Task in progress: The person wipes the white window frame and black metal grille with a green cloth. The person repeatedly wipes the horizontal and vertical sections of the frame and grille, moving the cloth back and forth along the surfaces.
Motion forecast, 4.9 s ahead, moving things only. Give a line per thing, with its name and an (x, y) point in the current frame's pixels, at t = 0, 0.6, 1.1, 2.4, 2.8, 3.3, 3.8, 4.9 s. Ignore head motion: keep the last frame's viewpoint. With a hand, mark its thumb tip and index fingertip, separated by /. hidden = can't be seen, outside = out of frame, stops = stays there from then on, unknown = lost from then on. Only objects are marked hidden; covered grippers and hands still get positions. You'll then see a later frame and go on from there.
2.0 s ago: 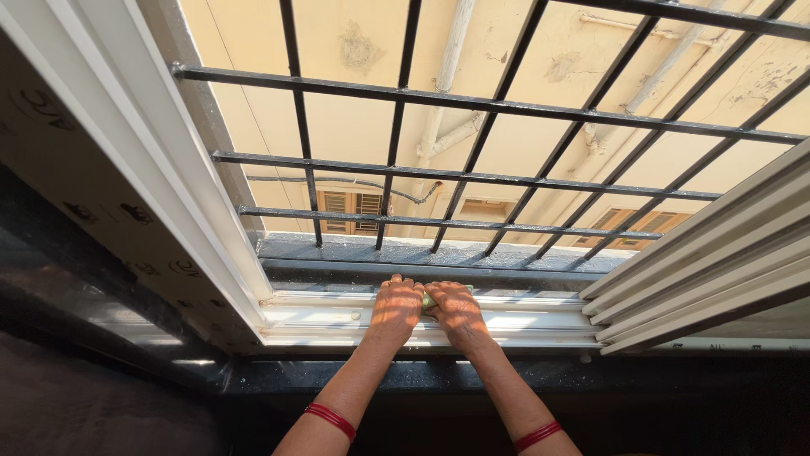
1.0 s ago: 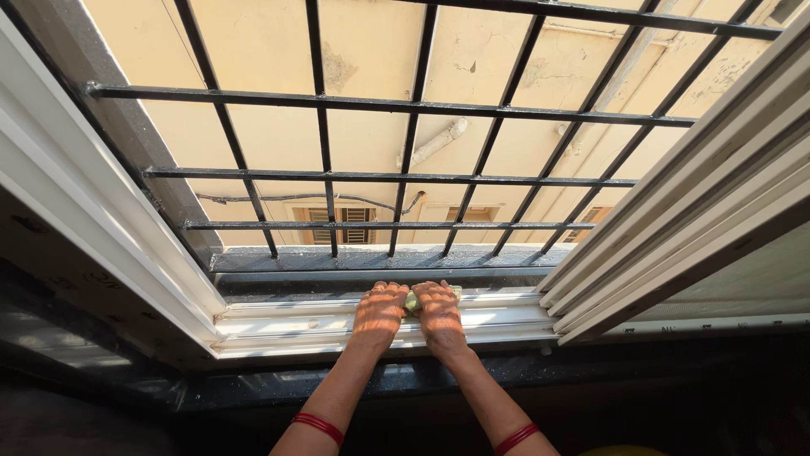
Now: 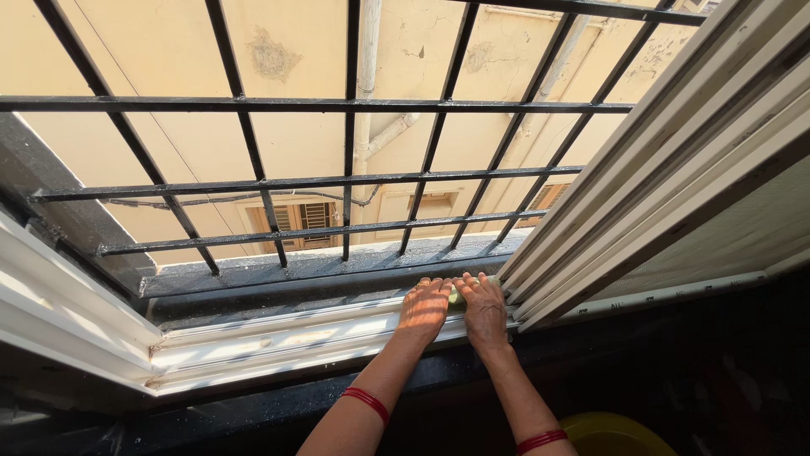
green checked cloth: (454, 296) (344, 309) (227, 315) (440, 307) (396, 324) (339, 331) (279, 338) (344, 269)
left hand: (443, 299)/(447, 280) (332, 306)/(343, 295) (213, 310)/(218, 299) (428, 312)/(430, 303) (388, 331)/(390, 315) (227, 349)/(220, 332) (270, 341)/(271, 329) (332, 285)/(338, 271)
right hand: (471, 294)/(457, 277) (354, 315)/(345, 294) (238, 321)/(225, 298) (450, 312)/(440, 297) (403, 336)/(397, 318) (239, 353)/(236, 337) (280, 351)/(278, 337) (368, 282)/(344, 268)

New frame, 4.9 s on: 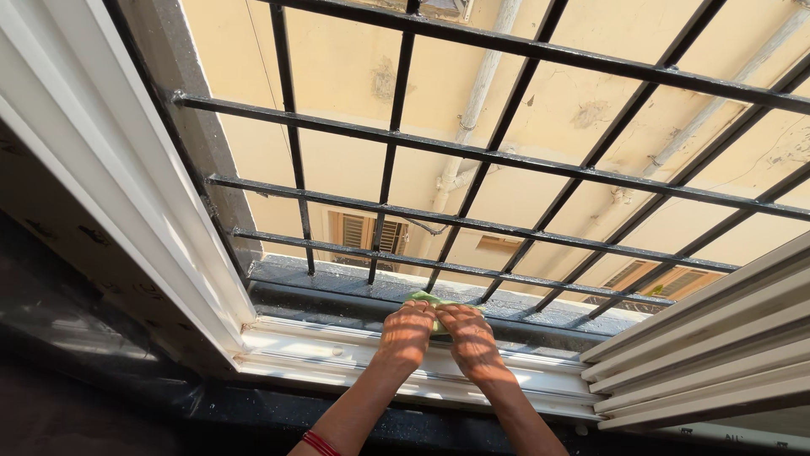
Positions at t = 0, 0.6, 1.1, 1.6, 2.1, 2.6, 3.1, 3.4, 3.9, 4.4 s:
green checked cloth: (437, 310) (484, 312) (514, 322) (536, 317) (536, 282) (488, 262) (462, 242) (450, 265) (382, 243) (326, 235)
left hand: (422, 324)/(430, 311) (476, 325)/(481, 311) (507, 337)/(510, 322) (530, 339)/(534, 321) (513, 311)/(530, 283) (460, 297)/(474, 271) (435, 277)/(453, 253) (423, 294)/(440, 279) (363, 266)/(379, 244) (307, 277)/(319, 244)
right hand: (458, 331)/(437, 310) (509, 332)/(489, 308) (536, 340)/(523, 317) (543, 337)/(549, 317) (547, 309)/(544, 272) (499, 293)/(486, 260) (474, 275)/(460, 245) (463, 304)/(447, 274) (402, 264)/(381, 237) (352, 263)/(330, 236)

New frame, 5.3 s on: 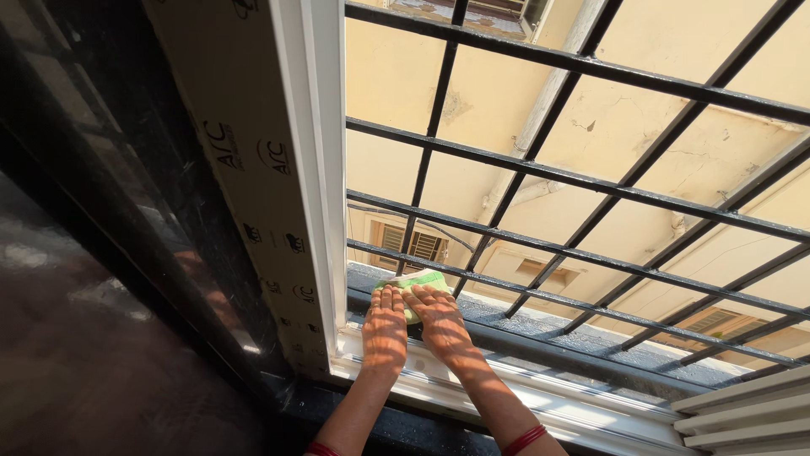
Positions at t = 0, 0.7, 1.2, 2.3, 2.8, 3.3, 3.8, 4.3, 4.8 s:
green checked cloth: (413, 288) (397, 298) (464, 325) (470, 311) (529, 322) (547, 336) (565, 352) (601, 386) (609, 395)
left hand: (395, 318)/(393, 289) (402, 322)/(383, 298) (451, 335)/(446, 308) (445, 319)/(463, 300) (497, 336)/(523, 316) (521, 339)/(537, 322) (540, 357)/(550, 341) (607, 371)/(589, 331) (587, 332)/(579, 337)
right hand: (427, 317)/(405, 293) (392, 318)/(383, 303) (472, 334)/(452, 315) (485, 326)/(469, 302) (541, 345)/(529, 320) (564, 355)/(546, 327) (582, 377)/(567, 342) (636, 378)/(616, 368) (653, 388)/(638, 380)

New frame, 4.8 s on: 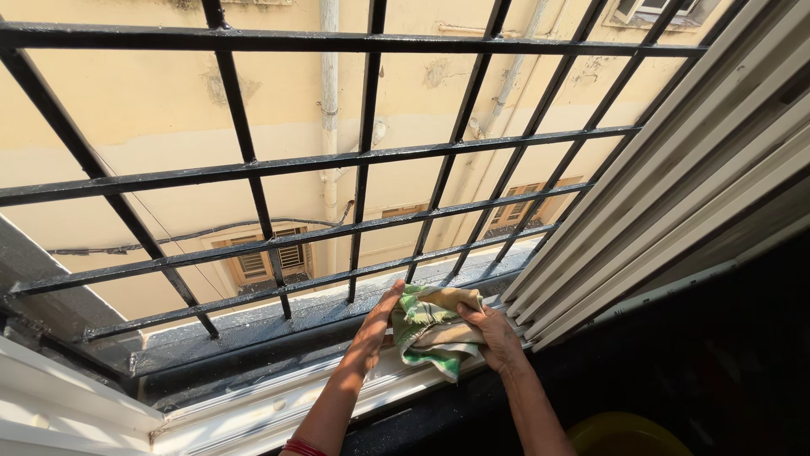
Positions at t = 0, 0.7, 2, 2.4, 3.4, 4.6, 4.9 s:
green checked cloth: (434, 328) (437, 315) (421, 295) (400, 272) (391, 278) (458, 267) (448, 265)
left hand: (396, 286)/(400, 287) (387, 307)/(389, 293) (391, 300)/(387, 285) (413, 286)/(398, 267) (401, 287)/(403, 281) (448, 271)/(441, 272) (443, 272)/(432, 269)
right hand: (461, 305)/(453, 302) (486, 278)/(474, 281) (435, 286)/(433, 279) (419, 294)/(420, 268) (406, 278)/(403, 275) (459, 268)/(474, 255) (458, 277)/(465, 262)

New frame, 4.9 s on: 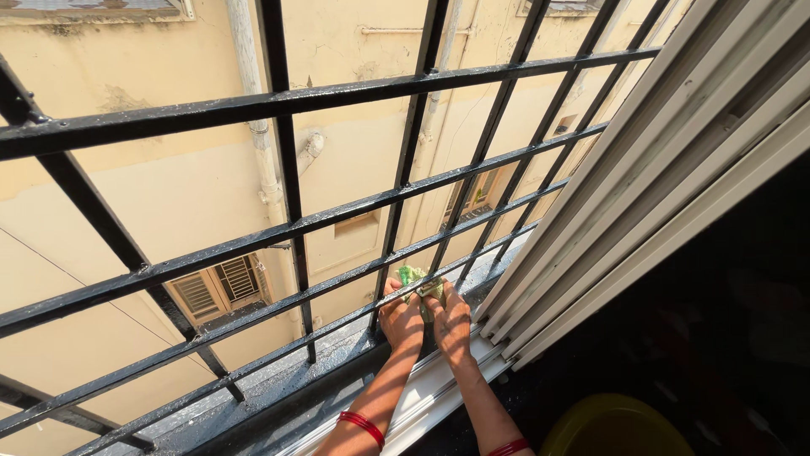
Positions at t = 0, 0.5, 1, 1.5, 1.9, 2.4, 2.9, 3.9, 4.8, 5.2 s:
green checked cloth: (420, 286) (435, 280) (435, 305) (432, 296) (501, 305) (546, 302) (584, 295) (552, 304) (539, 336) (581, 282)
left hand: (416, 294)/(403, 292) (429, 298)/(421, 270) (430, 325)/(429, 310) (430, 321)/(423, 306) (492, 338)/(490, 317) (510, 348)/(525, 296) (563, 314)/(587, 281) (524, 318)/(542, 296) (502, 343)/(525, 322) (541, 298)/(568, 277)
right hand: (433, 299)/(437, 281) (437, 291)/(440, 274) (444, 308)/(441, 293) (438, 311)/(442, 285) (506, 329)/(519, 301) (520, 333)/(522, 307) (576, 321)/(577, 306) (546, 330)/(540, 310) (526, 357)/(518, 336) (565, 312)/(559, 288)

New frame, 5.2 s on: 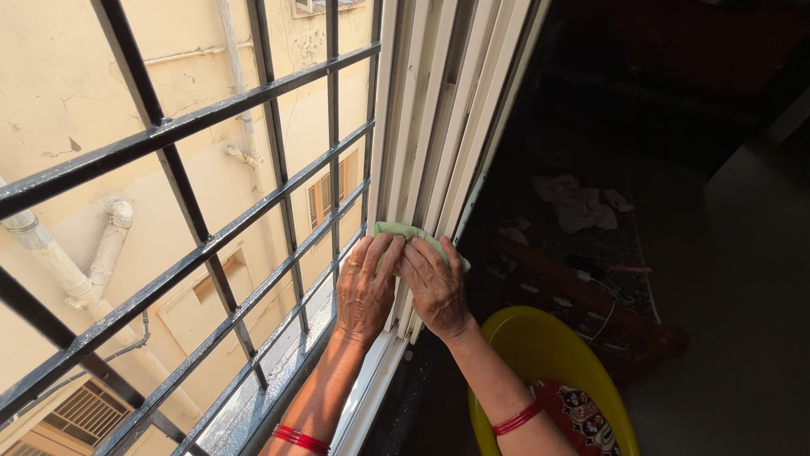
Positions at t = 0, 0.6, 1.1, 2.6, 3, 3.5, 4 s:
green checked cloth: (413, 241) (400, 320) (415, 236) (416, 264) (409, 315) (418, 277) (417, 277)
left hand: (390, 269)/(399, 242) (390, 349)/(395, 326) (389, 265)/(398, 237) (386, 289)/(396, 262) (383, 340)/(395, 313) (384, 299)/(399, 275) (392, 299)/(397, 271)
right hand: (412, 271)/(398, 254) (409, 347)/(393, 331) (413, 265)/(396, 249) (404, 290)/(396, 270) (404, 342)/(395, 323) (410, 301)/(401, 283) (414, 304)/(399, 283)

